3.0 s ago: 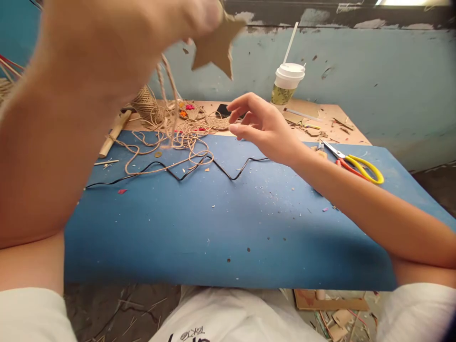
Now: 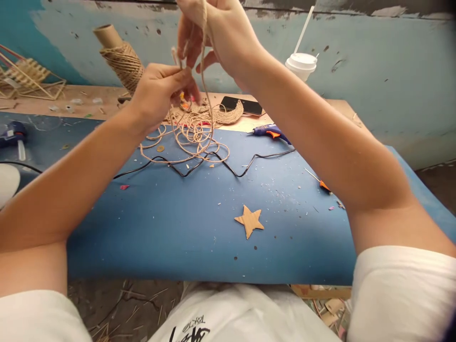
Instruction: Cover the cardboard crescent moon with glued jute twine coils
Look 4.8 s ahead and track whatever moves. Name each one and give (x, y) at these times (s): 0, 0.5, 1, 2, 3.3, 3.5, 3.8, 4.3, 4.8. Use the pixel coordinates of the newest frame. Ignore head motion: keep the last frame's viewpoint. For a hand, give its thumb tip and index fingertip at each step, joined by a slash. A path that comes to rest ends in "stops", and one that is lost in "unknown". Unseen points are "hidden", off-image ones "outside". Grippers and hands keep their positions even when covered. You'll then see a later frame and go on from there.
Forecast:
cardboard star: (249, 221) (249, 221) (249, 221) (249, 221) (255, 229) stops
blue hot glue gun with cord: (271, 132) (271, 132) (274, 129) (302, 161) (273, 148) stops
loose jute twine strand: (192, 109) (202, 122) (214, 140) (222, 152) (222, 157) (218, 160) (215, 163) (210, 163) (208, 164)
right hand: (217, 34)/(235, 70) (270, 106)/(271, 99) (269, 133)/(283, 133) (299, 172)/(304, 168) (267, 202)/(263, 202) (262, 205)/(258, 209) (260, 205)/(260, 211) stops

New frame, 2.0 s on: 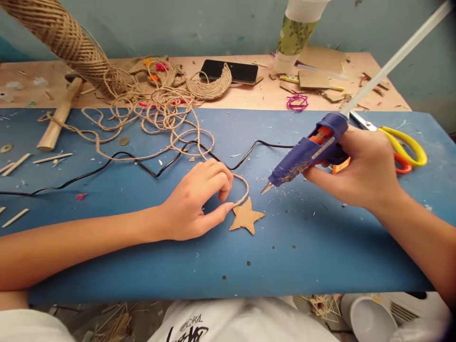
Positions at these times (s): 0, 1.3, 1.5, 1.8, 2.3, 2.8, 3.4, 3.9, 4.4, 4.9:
cardboard star: (246, 217) (251, 229) (251, 230) (250, 231) (250, 230) (251, 228) (251, 226) (251, 225) (252, 223) (248, 219)
blue hot glue gun with cord: (313, 149) (270, 130) stops
loose jute twine strand: (196, 143) (200, 149) (194, 153) (191, 158) (183, 159) (181, 161) (179, 161) (179, 163) (178, 164) (175, 195)
left hand: (228, 201)/(222, 202) (235, 223)/(238, 222) (235, 222)/(238, 223) (236, 218)/(237, 222) (234, 219)/(239, 223) (235, 220)/(239, 223) (235, 222)/(239, 221) (235, 222)/(239, 221) (233, 219)/(237, 226) (215, 176)/(209, 180)
right hand: (308, 164)/(316, 158) (262, 207)/(257, 207) (256, 211)/(251, 215) (254, 211)/(254, 218) (255, 211)/(251, 216) (253, 212)/(254, 218) (254, 212)/(252, 218) (257, 213)/(255, 215) (265, 200)/(272, 200) (256, 222)/(253, 214)

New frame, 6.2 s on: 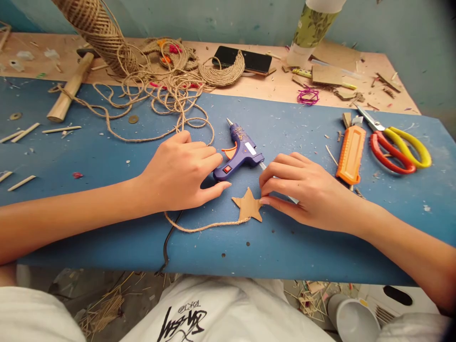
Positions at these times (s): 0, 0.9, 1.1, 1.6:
left hand: (225, 180)/(210, 172) (232, 195)/(212, 176) (232, 196)/(213, 177) (246, 200)/(214, 182)
right hand: (264, 197)/(267, 198) (266, 195)/(267, 198) (269, 192)/(272, 195) (256, 213)/(253, 208)

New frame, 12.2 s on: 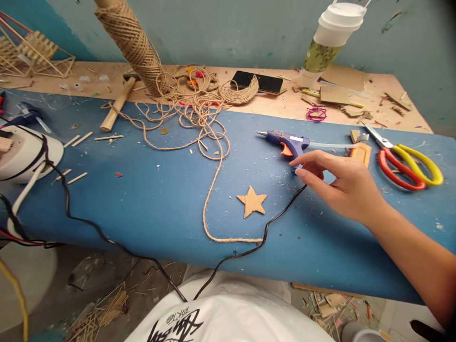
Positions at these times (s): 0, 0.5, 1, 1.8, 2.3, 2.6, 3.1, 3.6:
blue hot glue gun with cord: (289, 143) (289, 143) (290, 144) (306, 133) (353, 111) (386, 109) (413, 125) (397, 129)
loose jute twine strand: (219, 152) (219, 152) (219, 152) (219, 152) (213, 158) (210, 157) (202, 159) (184, 104)
right hand: (299, 172)/(294, 169) (297, 172)/(292, 170) (297, 174)/(308, 172) (308, 162)/(314, 158) (332, 158)/(345, 149) (397, 137)/(373, 148) (358, 158)/(375, 157) (363, 156)/(353, 147)

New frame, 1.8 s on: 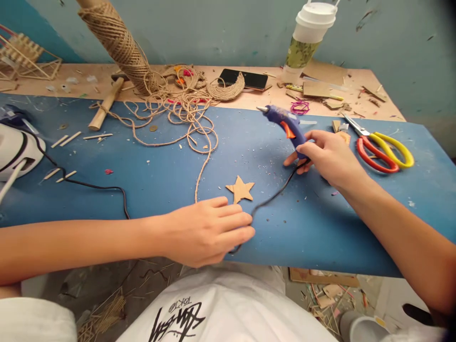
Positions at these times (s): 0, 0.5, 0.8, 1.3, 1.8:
blue hot glue gun with cord: (286, 123) (320, 96) (344, 90) (366, 103) (358, 110)
loose jute twine strand: (208, 147) (201, 151) (198, 150) (191, 153) (169, 99)
left hand: (232, 241)/(248, 233) (192, 196)/(193, 194) (189, 176)/(192, 183) (183, 193)/(182, 194) (198, 132)/(193, 132)
right hand: (290, 150)/(296, 146) (306, 140)/(319, 133) (354, 114)/(339, 128) (325, 137)/(340, 136) (332, 137)/(325, 130)

